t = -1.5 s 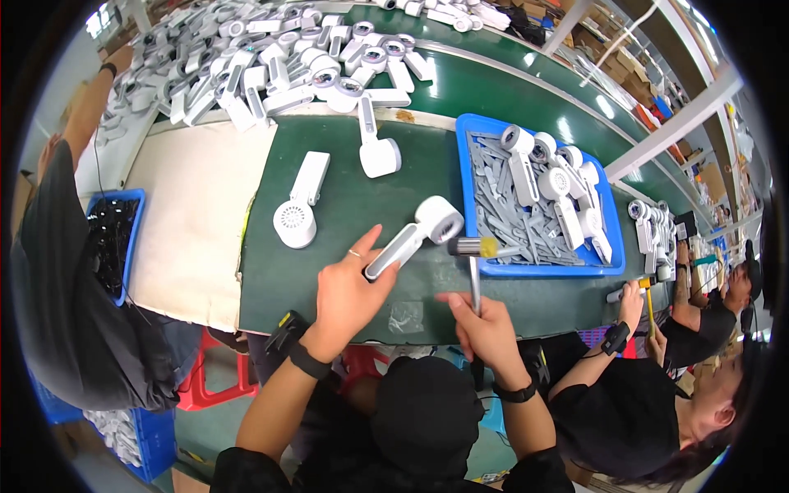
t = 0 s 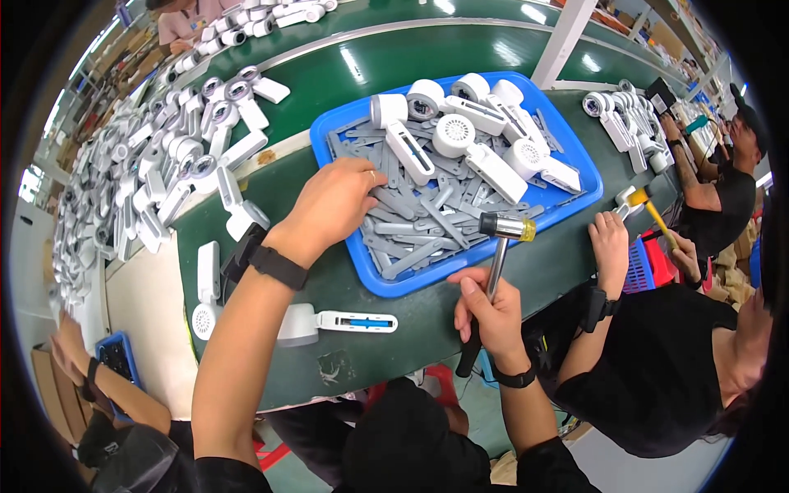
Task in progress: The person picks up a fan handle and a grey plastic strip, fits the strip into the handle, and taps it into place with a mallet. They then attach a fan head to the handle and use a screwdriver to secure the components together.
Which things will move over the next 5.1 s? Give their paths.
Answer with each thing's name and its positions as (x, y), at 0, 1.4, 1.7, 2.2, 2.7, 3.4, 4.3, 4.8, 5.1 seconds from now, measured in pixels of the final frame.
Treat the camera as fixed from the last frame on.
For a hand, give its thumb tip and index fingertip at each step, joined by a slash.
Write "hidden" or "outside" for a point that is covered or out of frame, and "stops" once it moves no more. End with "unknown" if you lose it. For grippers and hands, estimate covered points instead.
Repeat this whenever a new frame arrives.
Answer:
yellow-faced mallet: (496, 269) (491, 260) (491, 257) (493, 279) (441, 299) (493, 262) (471, 283) (425, 286) (419, 283)
grey plastic strip: hidden (401, 156) (380, 236) (427, 283) (383, 328) hidden hidden hidden hidden
grey plastic strip: hidden hidden hidden hidden hidden hidden (404, 303) (363, 313) (363, 314)
left hand: (370, 196)/(378, 182) (397, 166)/(392, 167) (386, 249)/(369, 209) (339, 338)/(318, 318) (361, 344)/(355, 328) (357, 144)/(345, 140) (359, 307)/(357, 289) (347, 329)/(327, 298) (347, 325)/(328, 302)
right hand: (467, 281)/(450, 281) (462, 273)/(447, 274) (471, 271)/(451, 271) (464, 293)/(456, 303) (413, 319)/(406, 317) (465, 275)/(450, 277) (439, 304)/(418, 293) (398, 311)/(394, 299) (396, 311)/(387, 301)

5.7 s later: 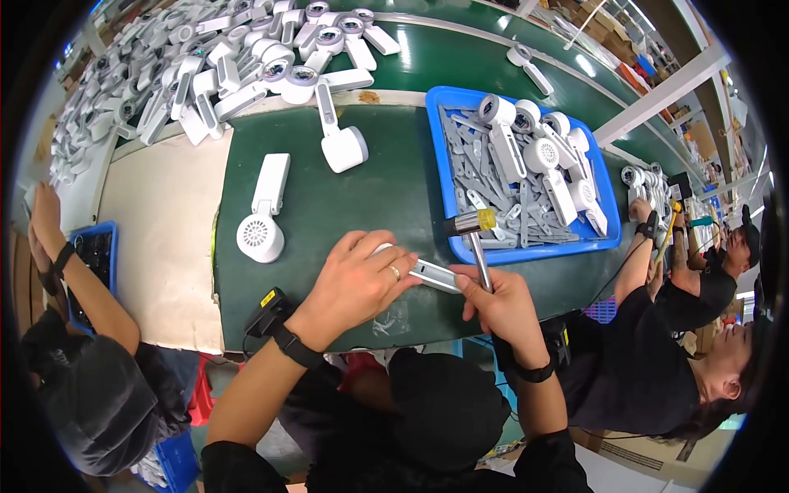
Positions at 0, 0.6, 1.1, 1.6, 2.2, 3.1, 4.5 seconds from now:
yellow-faced mallet: (481, 260) (463, 266) (471, 263) (474, 260) (509, 322) (510, 275) (439, 258)
white handheld fan: (417, 267) (410, 269) (418, 269) (412, 267) (419, 270) (408, 264) (399, 226)
grey plastic strip: (434, 272) (427, 274) (432, 274) (436, 276) (447, 280) (430, 292) (387, 241)
left hand: (412, 282)/(412, 261) (393, 279)/(409, 258) (415, 282)/(428, 255) (418, 286)/(442, 274) (416, 285)/(444, 273) (417, 278)/(434, 276) (371, 264)/(378, 243)
right hand: (460, 279)/(453, 273) (448, 276)/(432, 275) (451, 272)/(437, 271) (455, 275)/(444, 273) (507, 336)/(495, 336) (515, 285)/(490, 293) (450, 266)/(425, 270)

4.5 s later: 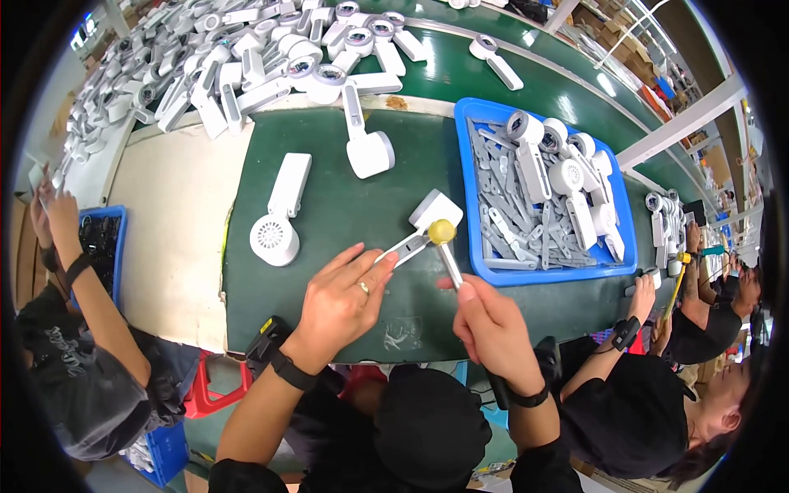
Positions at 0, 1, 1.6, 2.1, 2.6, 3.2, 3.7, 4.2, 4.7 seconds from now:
yellow-faced mallet: (455, 272) (443, 279) (533, 287) (527, 282) (522, 282) (510, 295) (510, 301) (513, 292) (531, 288)
white handheld fan: (417, 237) (405, 240) (409, 231) (401, 221) (398, 224) (439, 72) (430, 56) (421, 57) (421, 57)
white handheld fan: (530, 157) (530, 157) (530, 157) (530, 157) (530, 157) (530, 157) (530, 157) (527, 154) (433, 233)
grey plastic strip: (403, 250) (385, 259) (386, 246) (378, 237) (379, 242) (420, 76) (414, 61) hidden hidden
left hand: (384, 273)/(394, 252) (385, 272)/(348, 204) (377, 264)/(332, 199) (371, 263)/(327, 202) (373, 267)/(341, 207) (423, 90)/(412, 70) (410, 75)/(404, 50) (511, 142)/(533, 141) (411, 250)/(426, 217)
right hand: (466, 282)/(440, 283) (453, 293)/(430, 298) (537, 295)/(511, 292) (529, 293)/(506, 290) (526, 292)/(504, 288) (513, 303)/(494, 296) (513, 310)/(495, 299) (517, 302)/(496, 294) (536, 298)/(510, 289)

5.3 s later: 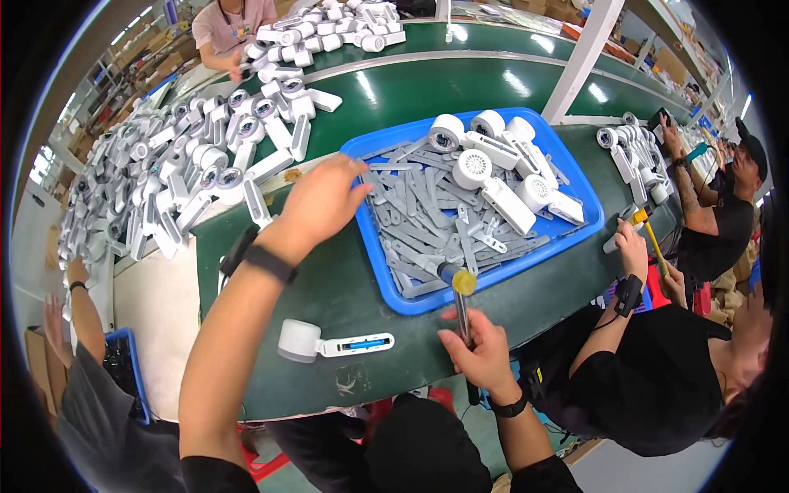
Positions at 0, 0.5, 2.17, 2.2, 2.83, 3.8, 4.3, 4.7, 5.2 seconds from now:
yellow-faced mallet: (464, 320) (467, 322) (396, 315) (398, 315) (443, 319) (413, 328) (400, 321) (394, 322) (405, 326)
grey plastic strip: hidden (389, 143) (353, 339) (357, 338) (383, 328) (363, 346) stops
left hand: (366, 194)/(361, 175) (368, 158)/(362, 157) (339, 355)/(326, 333) (343, 356)/(330, 331) (291, 331)/(278, 313) (347, 357)/(327, 337) stops
right hand: (449, 329)/(444, 317) (450, 334)/(443, 322) (380, 336)/(387, 332) (382, 338)/(389, 334) (411, 327)/(412, 328) (390, 344)/(394, 342) (389, 345)/(394, 343) (381, 346)/(384, 340) (383, 341)/(378, 344)

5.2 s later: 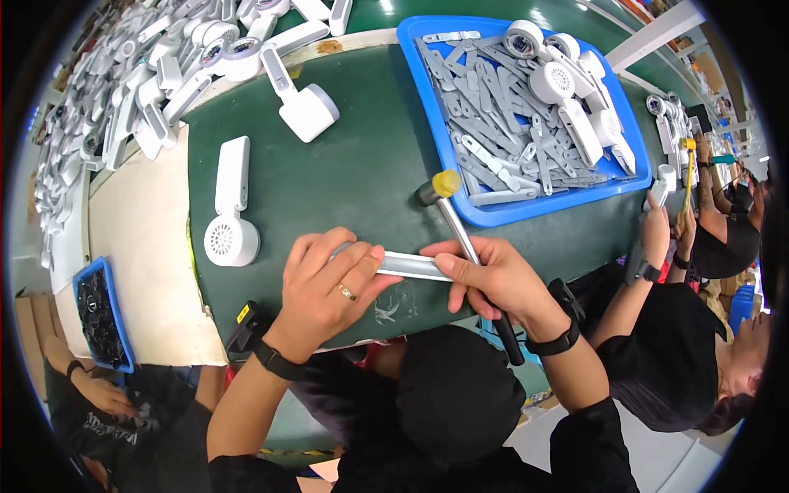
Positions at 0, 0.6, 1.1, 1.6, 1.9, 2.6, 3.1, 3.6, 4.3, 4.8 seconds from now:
yellow-faced mallet: (464, 240) (456, 238) (485, 248) (494, 250) (462, 267) (511, 267) (447, 244) (421, 232) (415, 239) (415, 247)
white handheld fan: (382, 261) (385, 259) (367, 237) (366, 233) (374, 234) (370, 217) (368, 210) (369, 204) (362, 211) (362, 217)
grey plastic strip: (408, 265) (413, 260) (402, 232) (403, 229) (406, 231) (359, 261) (361, 229) (360, 223) (348, 242) (348, 248)
left hand: (386, 276)/(380, 249) (392, 268)/(403, 240) (383, 247)/(389, 224) (382, 246)/(390, 223) (383, 247)/(388, 226) (359, 246)/(375, 252) (357, 266)/(352, 236) (351, 260)/(351, 235) (354, 253)/(288, 206) (356, 255)/(283, 210)
right hand: (439, 256)/(425, 258) (432, 253)/(423, 253) (498, 250)/(467, 262) (489, 270)/(460, 268) (475, 285)/(451, 268) (523, 281)/(487, 274) (464, 260)/(429, 254) (443, 245)/(416, 235) (417, 264)/(397, 254) (415, 268)/(401, 256)

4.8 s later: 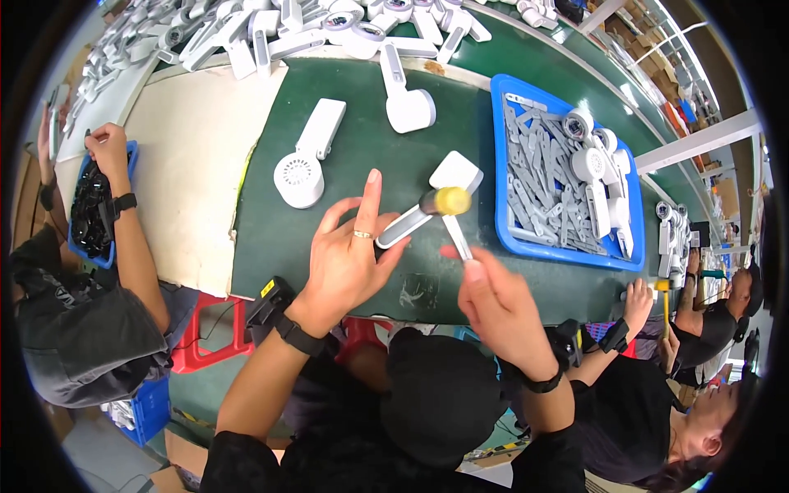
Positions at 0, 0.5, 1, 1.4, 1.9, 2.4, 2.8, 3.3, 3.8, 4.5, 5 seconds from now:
yellow-faced mallet: (461, 244) (496, 252) (485, 253) (482, 248) (548, 277) (545, 276) (587, 267) (564, 265) (533, 255) (499, 247) (511, 252)
white handheld fan: (427, 205) (440, 204) (433, 201) (429, 213) (439, 214) (439, 214) (439, 214) (442, 221) (446, 234) (433, 234) (438, 237)
grey plastic strip: (526, 101) (526, 101) (526, 101) (526, 101) (526, 101) (537, 89) (569, 202) (507, 235) (472, 251) (459, 246) (459, 248)
left hand: (399, 238)/(373, 167) (402, 240)/(393, 186) (450, 236)/(388, 198) (446, 280)/(404, 225) (501, 109)/(499, 99) (509, 80)/(503, 78) (547, 166)/(537, 172) (443, 217)/(463, 182) (436, 252)/(445, 226) (427, 254)/(438, 226) (433, 255)/(448, 222)
right hand: (459, 258)/(442, 250) (478, 271)/(464, 252) (465, 267)/(454, 259) (458, 260)/(461, 240) (530, 273)/(517, 276) (528, 277)/(515, 277) (565, 263)/(548, 245) (538, 261)/(525, 254) (505, 257)/(497, 257) (476, 256)/(474, 258) (484, 259)/(482, 261)

